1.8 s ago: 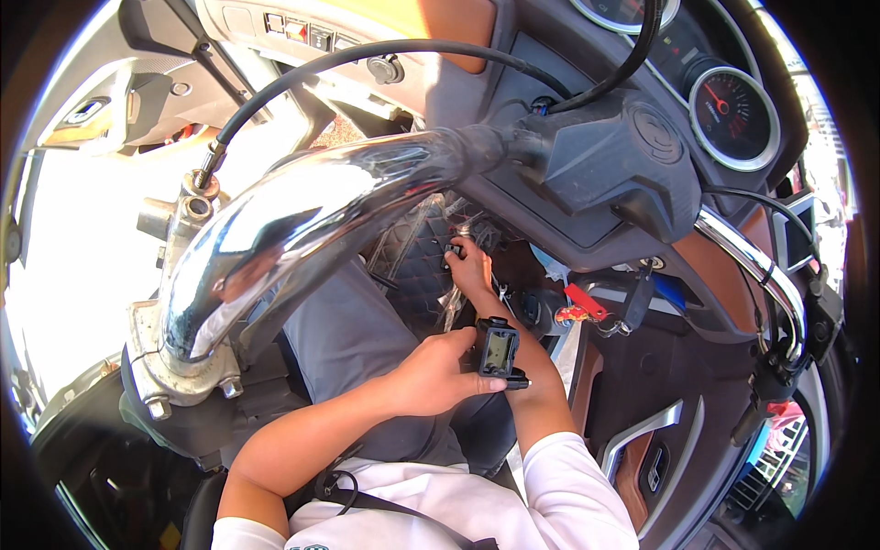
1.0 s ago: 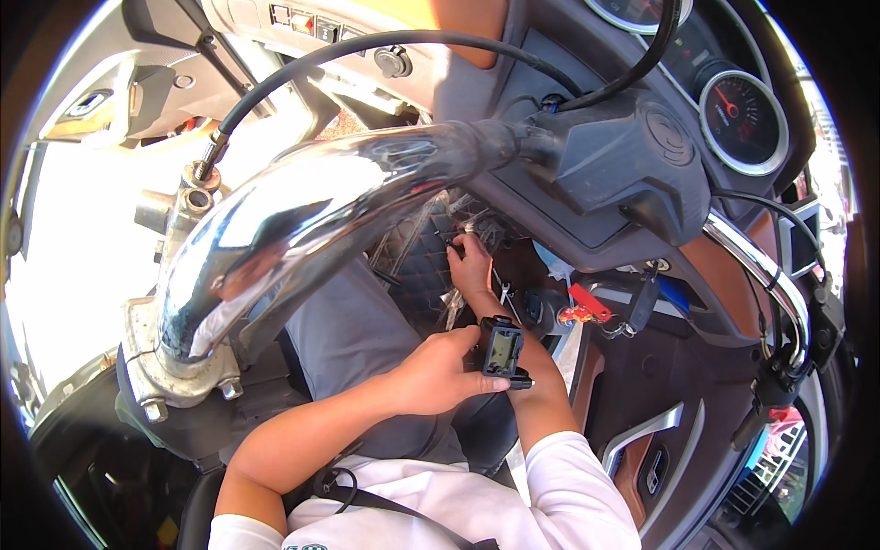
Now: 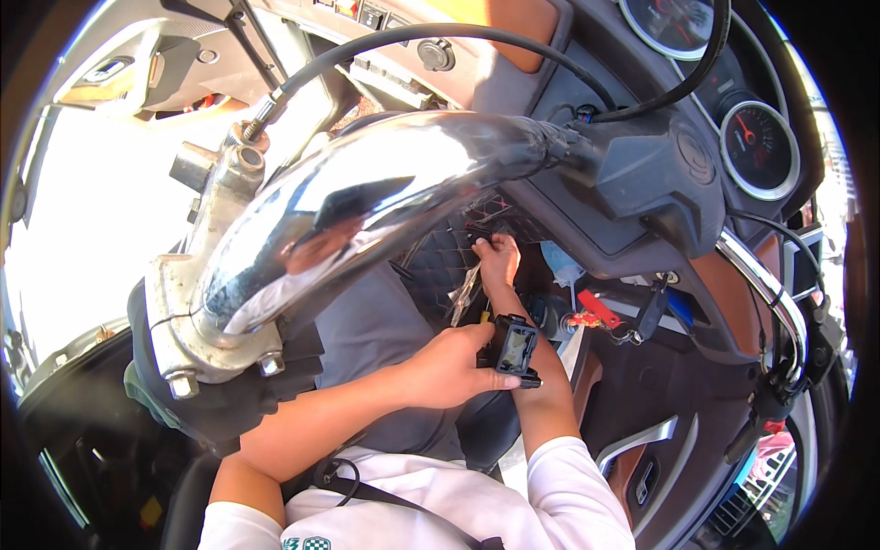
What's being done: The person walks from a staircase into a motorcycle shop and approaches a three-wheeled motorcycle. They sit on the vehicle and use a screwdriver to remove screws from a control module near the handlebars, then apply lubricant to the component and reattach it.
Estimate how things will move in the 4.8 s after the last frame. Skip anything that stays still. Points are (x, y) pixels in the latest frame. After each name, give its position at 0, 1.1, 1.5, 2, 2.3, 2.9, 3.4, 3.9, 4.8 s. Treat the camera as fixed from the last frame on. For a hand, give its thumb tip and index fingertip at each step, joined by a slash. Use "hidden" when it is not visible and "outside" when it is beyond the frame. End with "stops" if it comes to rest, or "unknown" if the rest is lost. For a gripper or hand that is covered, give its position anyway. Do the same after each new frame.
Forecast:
black plastic module cover: hidden hidden (550, 295) (547, 353) (561, 376) (524, 358) (520, 354) (516, 352) (520, 347)
right hand: (477, 239)/(486, 236) (487, 241)/(496, 236) (562, 287)/(560, 275) (561, 342)/(563, 330) (575, 366)/(577, 353) (536, 344)/(542, 327) (530, 340)/(539, 323) (529, 342)/(540, 326) (512, 361)/(536, 323)

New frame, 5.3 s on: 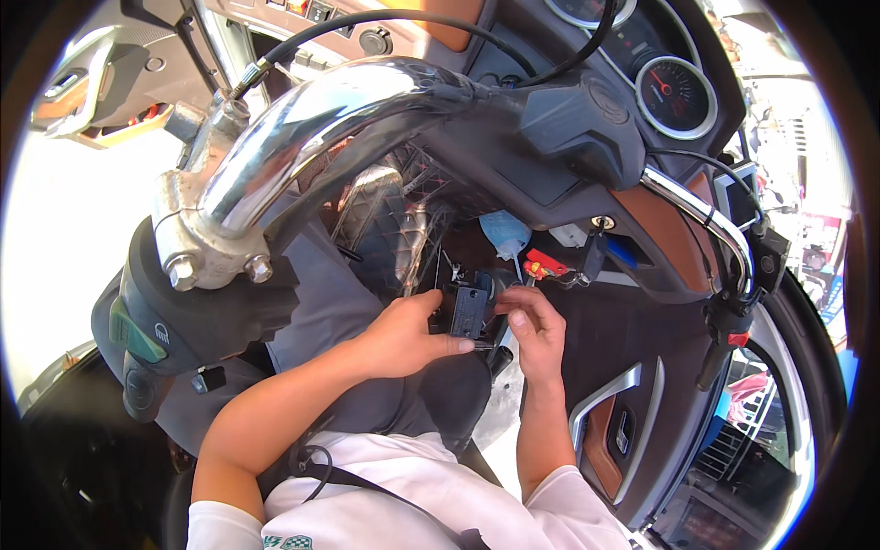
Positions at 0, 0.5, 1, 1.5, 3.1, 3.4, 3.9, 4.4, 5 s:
black control module housing: (467, 315) (442, 315) (452, 322) hidden (462, 306) (455, 314) (455, 314) (456, 308) (451, 307)
black plastic module cover: (469, 312) (443, 313) (453, 322) hidden (465, 300) (458, 310) (459, 312) (456, 305) (458, 305)
yellow and black screwdriver: hidden (473, 290) hidden hidden (452, 236) (425, 218) (448, 227) (485, 241) (490, 382)
left hand: (466, 347)/(440, 315) (459, 346)/(440, 321) (461, 353)/(447, 318) (472, 341)/(461, 301) (464, 335)/(438, 308) (461, 344)/(433, 317) (464, 345)/(438, 316) (460, 342)/(437, 309) (462, 346)/(430, 315)
right hand: (505, 313)/(501, 295) (460, 295)/(463, 297) (423, 309)/(424, 292) (445, 311)/(448, 297) (449, 250)/(451, 249) (419, 233)/(432, 227) (406, 225)/(415, 215) (461, 265)/(463, 261) (473, 303)/(480, 294)

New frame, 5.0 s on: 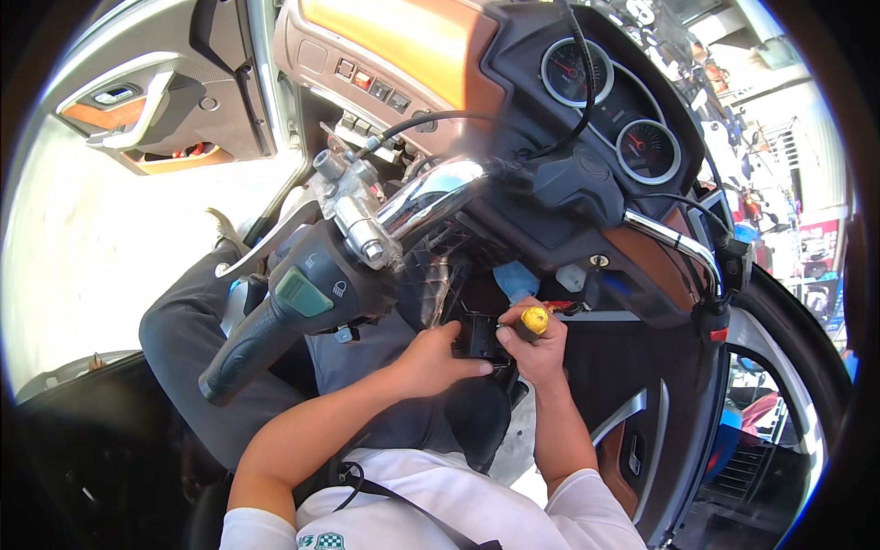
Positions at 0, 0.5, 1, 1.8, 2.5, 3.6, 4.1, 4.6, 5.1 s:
yellow and black screwdriver: (531, 323) (520, 316) (519, 319) (522, 317) (524, 304) (656, 351) (626, 339) (619, 341) (618, 322)
left hand: (487, 370)/(458, 347) (490, 371)/(460, 348) (486, 371)/(461, 342) (490, 371)/(457, 350) (495, 369)/(460, 352) (490, 344)/(456, 350) stops
right hand: (497, 331)/(502, 324) (488, 327)/(494, 317) (487, 328)/(493, 316) (489, 328)/(494, 315) (490, 315)/(495, 313) (664, 366)/(642, 312) (626, 351)/(609, 306) (614, 361)/(603, 309) (572, 335)/(582, 293)

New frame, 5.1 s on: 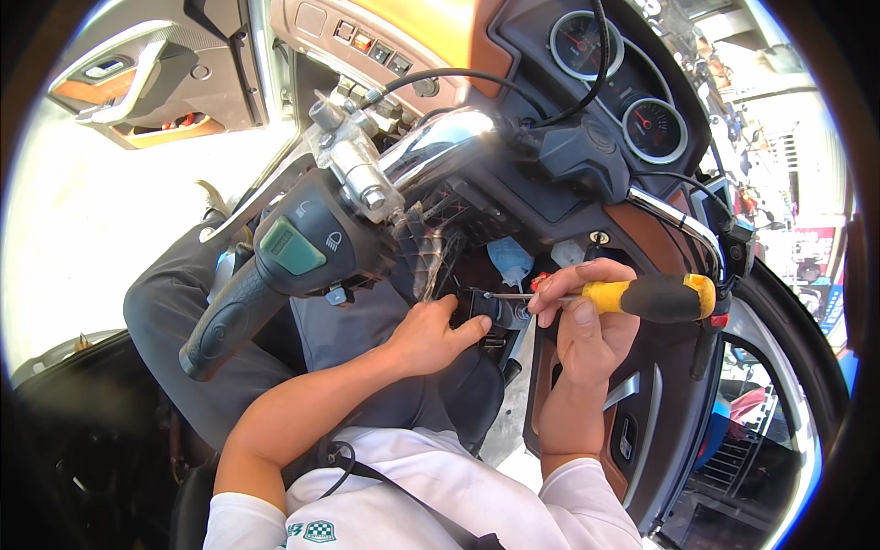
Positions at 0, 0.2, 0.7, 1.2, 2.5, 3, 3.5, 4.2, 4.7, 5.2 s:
yellow and black screwdriver: (626, 297) (625, 300) (621, 313) (618, 319) (616, 309) (616, 311) (533, 275) (410, 248) (458, 270) (531, 304)
small silver screw: (487, 294) (487, 295) (487, 294) (487, 295) (487, 295) (486, 294) (478, 305) (483, 329) (478, 319) (464, 301)
right hand: (578, 309)/(589, 266) (556, 303)/(566, 266) (543, 301)/(559, 281) (542, 302)/(548, 281) (520, 303)/(535, 284) (522, 304)/(540, 286) (497, 283)/(497, 275) (411, 244)/(410, 239) (432, 263)/(436, 257) (508, 329)/(508, 321)

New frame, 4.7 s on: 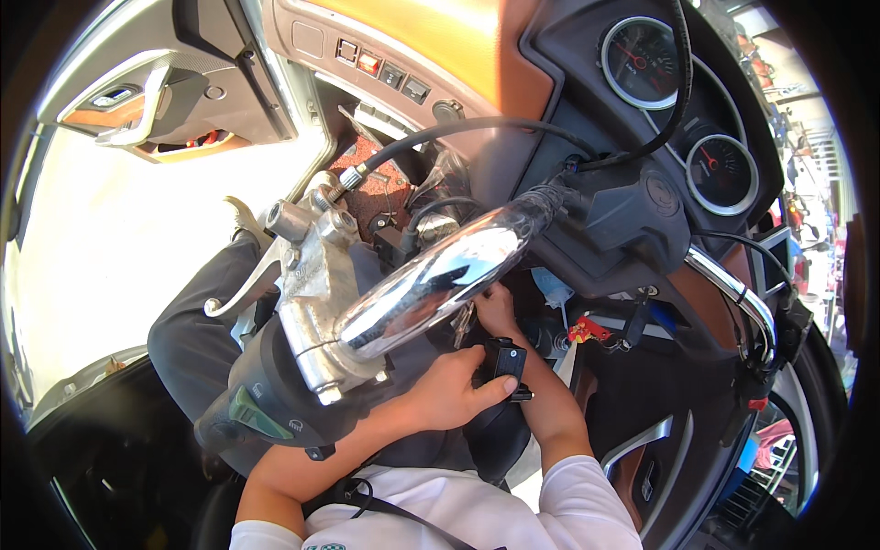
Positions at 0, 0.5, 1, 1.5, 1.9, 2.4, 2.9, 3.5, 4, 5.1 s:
yellow and black screwdriver: (496, 300) (569, 350) (544, 355) (517, 359) (536, 358) (655, 467) (631, 480) (611, 491) (617, 481) (630, 446)
left hand: (515, 382)/(479, 376) (508, 379)/(476, 370) (501, 361)/(479, 372) (502, 360)/(484, 367) (507, 366)/(482, 374) (516, 384)/(480, 375) stops
right hand: (470, 290)/(475, 283) (541, 375)/(543, 366) (522, 394)/(521, 386) (505, 395)/(510, 384) (512, 394)/(517, 387) (597, 468)/(589, 451) (569, 461)/(570, 437) (548, 454)/(560, 439) (539, 441)/(559, 434) (542, 431)/(557, 420)

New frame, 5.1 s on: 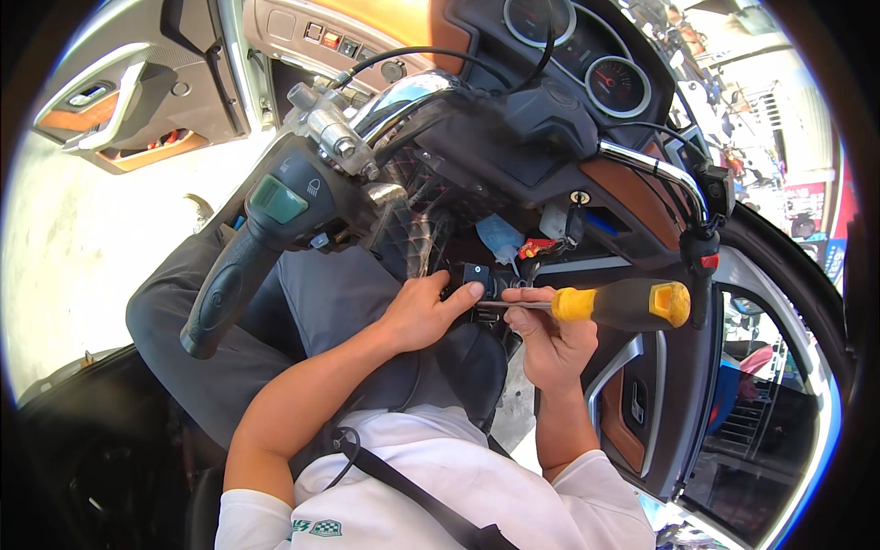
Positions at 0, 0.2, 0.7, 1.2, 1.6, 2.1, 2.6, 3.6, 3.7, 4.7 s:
yellow and black screwdriver: (600, 304) (604, 319) (606, 311) (607, 304) (596, 329) (600, 349) (599, 353) (596, 354) (597, 352) (613, 317)
small silver screw: (477, 269) (476, 269) (476, 269) (477, 270) (477, 271) (482, 277) (484, 283) (476, 278) (476, 277) (485, 288)
left hand: (477, 285)/(446, 300) (475, 285)/(445, 301) (477, 286)/(445, 300) (477, 286)/(443, 299) (477, 289)/(442, 301) (480, 294)/(443, 307) (482, 301)/(440, 313) (477, 293)/(439, 308) (476, 292)/(438, 308) (479, 303)/(440, 309)
right hand: (514, 312)/(524, 292) (511, 310)/(532, 286) (513, 318)/(536, 276) (593, 320)/(666, 250) (590, 348)/(635, 300) (587, 388)/(635, 338) (592, 396)/(636, 341) (604, 384)/(626, 352) (603, 383)/(627, 351) (630, 345)/(651, 311)

